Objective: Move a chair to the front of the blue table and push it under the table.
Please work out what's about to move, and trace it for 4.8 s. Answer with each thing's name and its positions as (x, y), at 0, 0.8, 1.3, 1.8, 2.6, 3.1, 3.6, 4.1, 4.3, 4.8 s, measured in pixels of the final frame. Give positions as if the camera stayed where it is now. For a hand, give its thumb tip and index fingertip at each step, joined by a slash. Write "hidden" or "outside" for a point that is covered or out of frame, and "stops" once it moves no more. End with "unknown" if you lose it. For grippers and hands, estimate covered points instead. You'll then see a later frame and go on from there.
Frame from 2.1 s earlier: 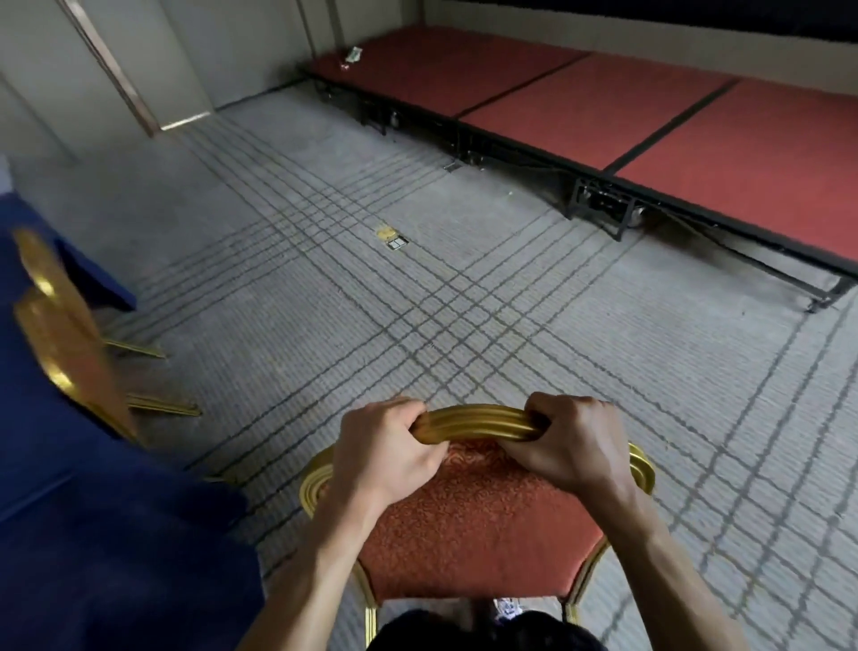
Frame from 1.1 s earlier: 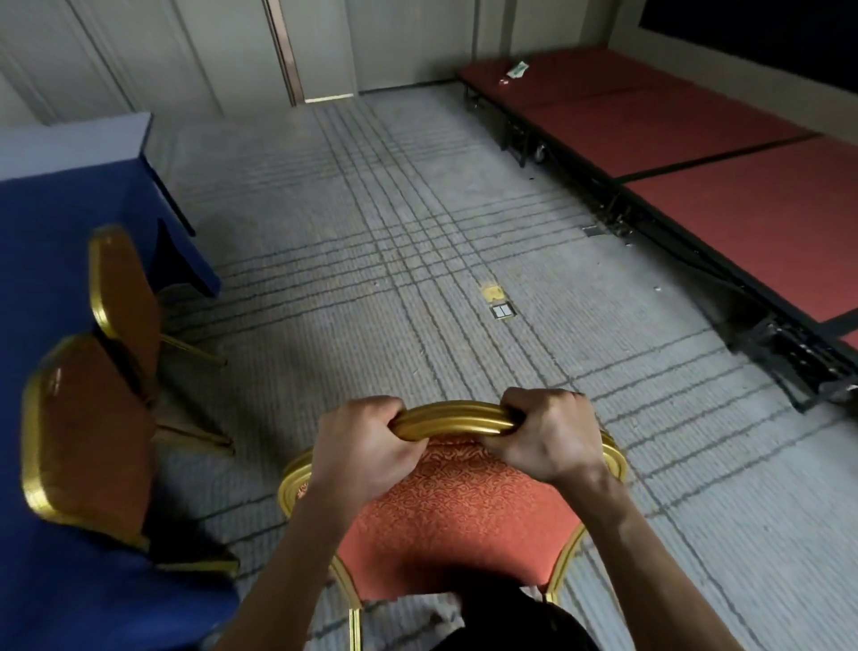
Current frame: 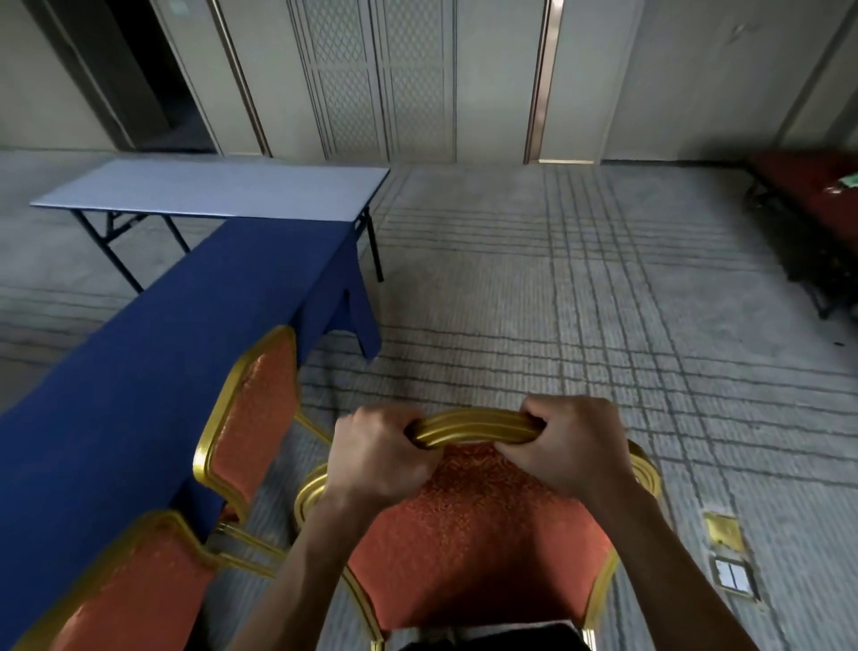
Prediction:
orange banquet chair with gold frame: (480, 530) (448, 278) (400, 236) (351, 215) (285, 199) (276, 196) (300, 211) (331, 222) (347, 226) (373, 232)
left hand: (429, 441)/(409, 452) (411, 250)/(398, 256) (365, 217)/(355, 225) (317, 211)/(308, 210) (250, 201)/(245, 199) (245, 198)/(240, 193) (278, 219)/(270, 210) (311, 217)/(305, 225) (331, 219)/(324, 230) (372, 230)/(364, 238)
right hand: (495, 433)/(537, 433) (439, 240)/(462, 237) (386, 207)/(404, 202) (332, 195)/(344, 189) (257, 183)/(270, 181) (254, 182)/(265, 178) (283, 199)/(293, 195) (313, 204)/(319, 207) (333, 205)/(333, 213) (376, 218)/(366, 229)

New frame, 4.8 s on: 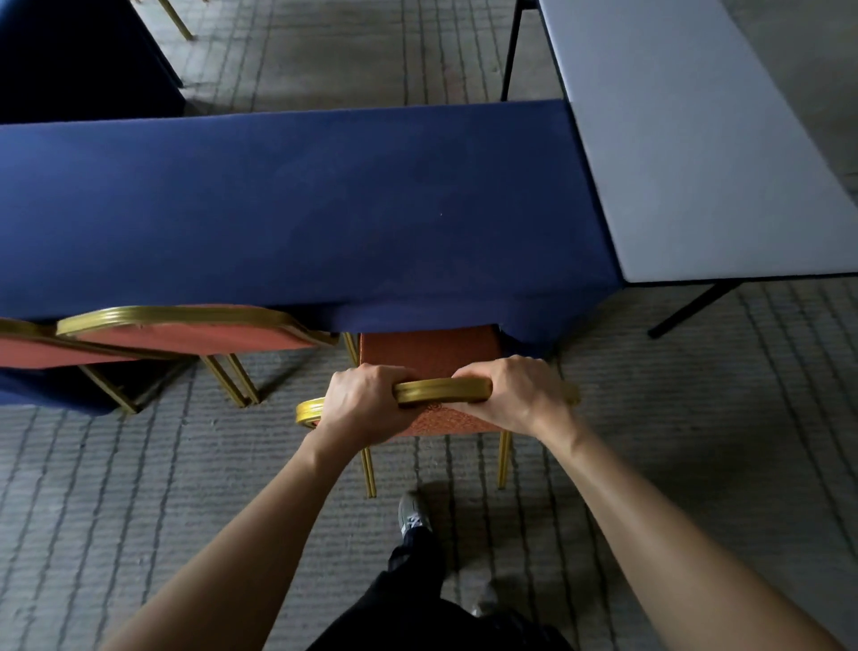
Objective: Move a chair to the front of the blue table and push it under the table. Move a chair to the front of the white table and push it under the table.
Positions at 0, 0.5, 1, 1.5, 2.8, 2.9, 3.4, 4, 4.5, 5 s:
orange banquet chair with gold frame: (436, 396) (448, 517) (449, 561) (447, 543) (432, 376) (430, 360) (426, 310) (436, 321) stops
left hand: (430, 394)/(421, 380) (442, 592)/(440, 547) (425, 645)/(405, 584) (410, 603)/(427, 620) (406, 376)/(423, 384) (405, 356)/(420, 363) (407, 284)/(423, 290) (386, 290)/(419, 313) (324, 449)/(349, 431) outside
right hand: (443, 398)/(450, 373) (465, 589)/(466, 544) (491, 643)/(483, 604) (489, 586)/(468, 600) (477, 375)/(471, 376) (474, 357)/(467, 356) (467, 284)/(458, 286) (474, 291)/(455, 304) (407, 393)/(380, 391) outside

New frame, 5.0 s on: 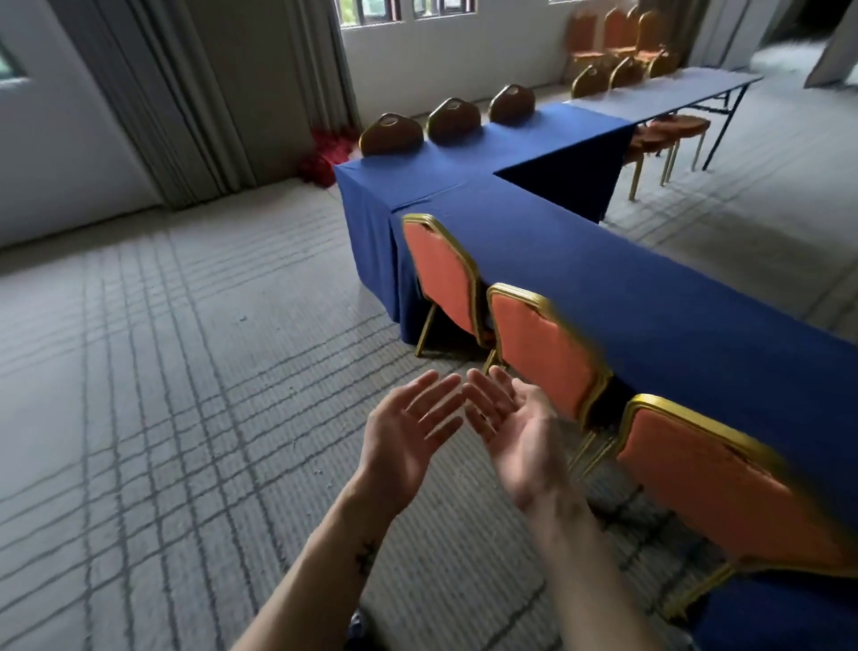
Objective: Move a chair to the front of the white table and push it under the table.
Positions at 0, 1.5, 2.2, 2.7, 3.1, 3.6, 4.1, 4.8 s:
left hand: (417, 390)/(438, 378) (210, 171)/(226, 171) (209, 120)/(223, 122) (235, 86)/(249, 90) (251, 78)/(264, 82) (289, 62)/(301, 67) (332, 47)/(341, 52) (379, 32)/(388, 36)
right hand: (516, 385)/(490, 376) (271, 160)/(259, 163) (259, 114)/(251, 117) (278, 81)/(269, 83) (287, 78)/(281, 80) (316, 64)/(311, 66) (358, 50)/(354, 52) (398, 34)/(396, 36)

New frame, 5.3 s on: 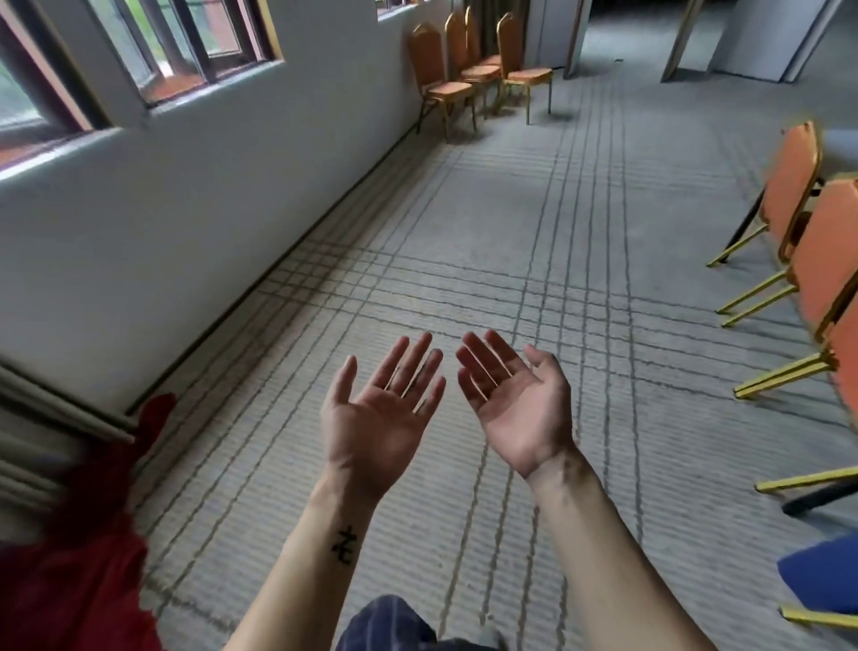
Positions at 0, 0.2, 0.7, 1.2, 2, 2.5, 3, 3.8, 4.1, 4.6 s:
left hand: (367, 357)/(414, 349) (397, 280)/(433, 281) (400, 143)/(425, 148) (431, 100)/(448, 107) (478, 52)/(490, 59) (491, 41)/(499, 48) (481, 35)/(488, 41) (462, 18)/(468, 23) (453, 15)/(457, 19) (432, 10)/(437, 14)
right hand: (517, 350)/(483, 342) (497, 278)/(472, 275) (477, 153)/(461, 153) (484, 110)/(472, 109) (515, 56)/(506, 58) (522, 46)/(514, 49) (507, 34)/(500, 38) (483, 19)/(478, 21) (474, 12)/(469, 14) (450, 6)/(445, 8)

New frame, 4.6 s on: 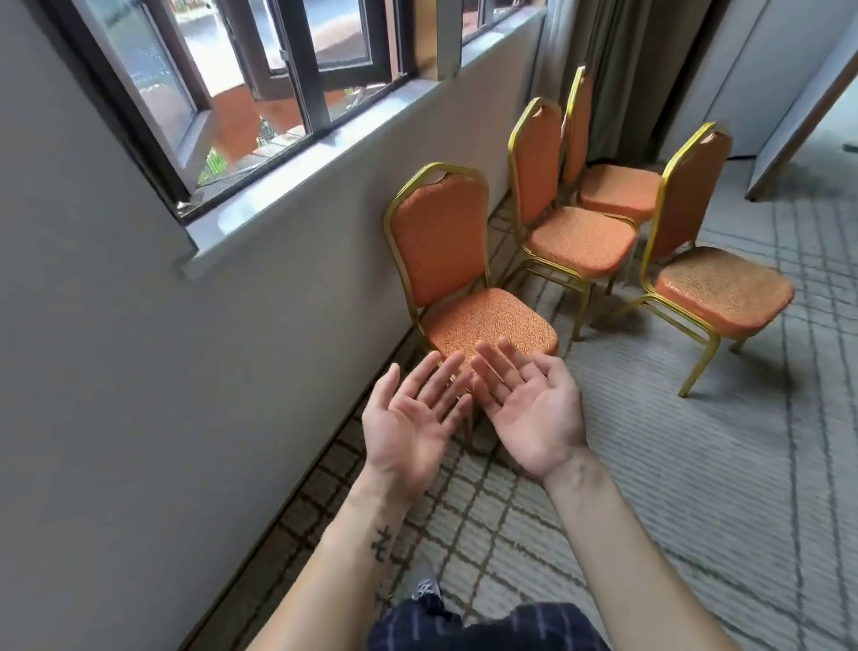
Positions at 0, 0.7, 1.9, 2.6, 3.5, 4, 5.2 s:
orange banquet chair with gold frame: (469, 298) (469, 298) (456, 299) (471, 307) (528, 354) (534, 367) (552, 395)
left hand: (401, 366)/(438, 361) (380, 177)/(404, 181) (418, 141)/(427, 149) (447, 149)/(454, 151) (565, 189)/(583, 198) (593, 216)/(617, 219) (622, 242)/(630, 246)
right hand: (528, 355)/(497, 345) (459, 168)/(438, 169) (440, 157)/(438, 165) (459, 158)/(449, 160) (571, 192)/(575, 198) (592, 206)/(605, 219) (613, 235)/(611, 254)

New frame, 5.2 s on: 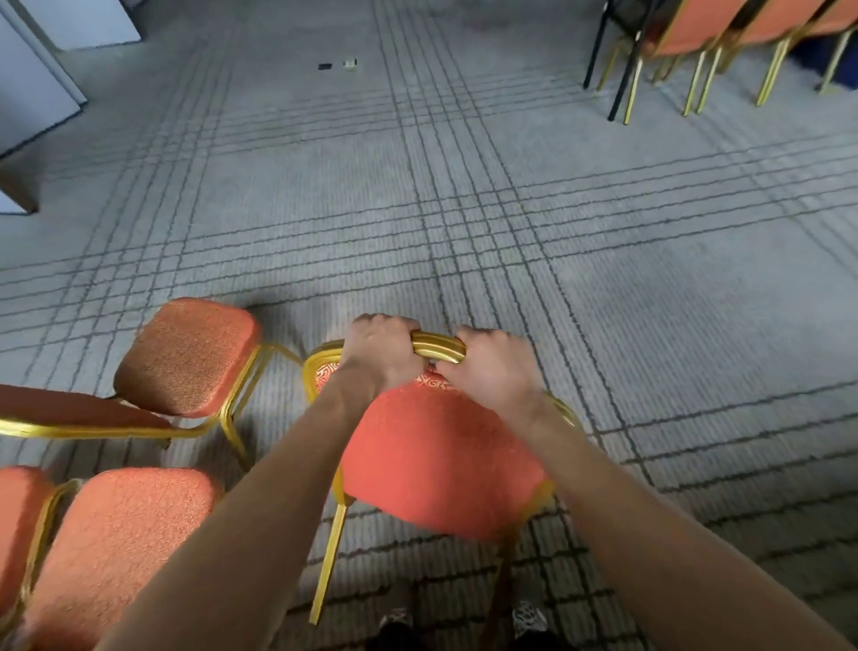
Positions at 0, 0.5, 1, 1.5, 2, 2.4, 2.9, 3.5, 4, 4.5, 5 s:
orange banquet chair with gold frame: (440, 443) (410, 467) (398, 490) (415, 439) (459, 332) (464, 235) (434, 115) (436, 38) outside outside outside
left hand: (422, 351)/(414, 345) (423, 365)/(412, 356) (412, 397)/(391, 397) (421, 363)/(398, 351) (456, 268)/(434, 268) (443, 193)/(426, 186) (424, 73)/(408, 77) outside/(416, 7) outside outside outside
right hand: (435, 356)/(462, 351) (442, 370)/(476, 362) (441, 401)/(465, 410) (455, 362)/(478, 368) (476, 274)/(500, 275) (482, 187)/(499, 194) (456, 75)/(469, 79) outside/(464, 5) outside outside outside

